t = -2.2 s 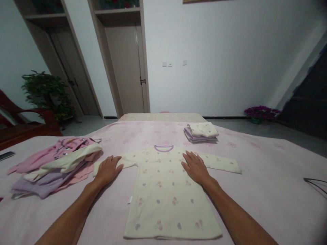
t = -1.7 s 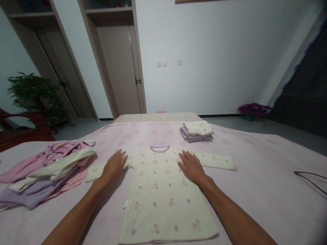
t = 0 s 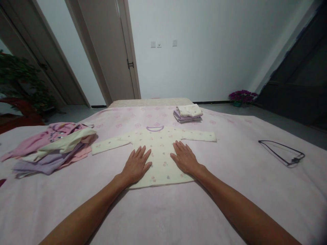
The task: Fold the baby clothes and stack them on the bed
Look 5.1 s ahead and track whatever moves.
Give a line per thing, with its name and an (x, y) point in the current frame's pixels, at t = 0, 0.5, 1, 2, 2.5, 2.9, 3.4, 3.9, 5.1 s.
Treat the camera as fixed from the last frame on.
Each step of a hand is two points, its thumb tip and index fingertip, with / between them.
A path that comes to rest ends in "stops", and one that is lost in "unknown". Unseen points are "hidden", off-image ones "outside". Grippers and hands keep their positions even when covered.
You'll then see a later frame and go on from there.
left hand: (150, 163)/(150, 151) (150, 165)/(150, 152) (149, 143)/(148, 138) (151, 135)/(146, 129) (151, 135)/(146, 130) (136, 137)/(136, 132) (123, 144)/(120, 137) (115, 144)/(114, 138) (128, 136)/(126, 132)

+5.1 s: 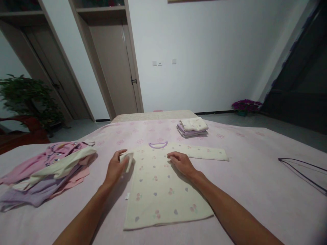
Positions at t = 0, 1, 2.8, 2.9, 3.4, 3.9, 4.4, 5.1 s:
left hand: (128, 156)/(127, 151) (132, 197)/(126, 201) unknown
right hand: (170, 158)/(166, 157) (164, 157)/(165, 160) (155, 187)/(156, 186) (156, 188)/(156, 187) (155, 192)/(157, 191) (153, 194)/(152, 194) (153, 199)/(154, 198) (156, 201)/(154, 201)

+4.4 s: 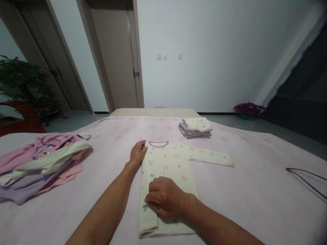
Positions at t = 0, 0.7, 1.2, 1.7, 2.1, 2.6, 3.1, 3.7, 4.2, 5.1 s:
left hand: (145, 147)/(146, 141) (146, 147)/(146, 142) (151, 149)/(150, 142) (156, 155)/(152, 146) (153, 165)/(155, 156) (160, 215)/(160, 185) (149, 209)/(158, 193) outside/(166, 203) outside/(150, 223) (156, 235)/(151, 235)
right hand: (151, 205)/(152, 204) (153, 208)/(152, 208) (155, 209)/(147, 210) (155, 220)/(144, 219) (161, 174)/(157, 174) (160, 185)/(156, 178) (170, 188)/(164, 181) (172, 194)/(166, 189) stops

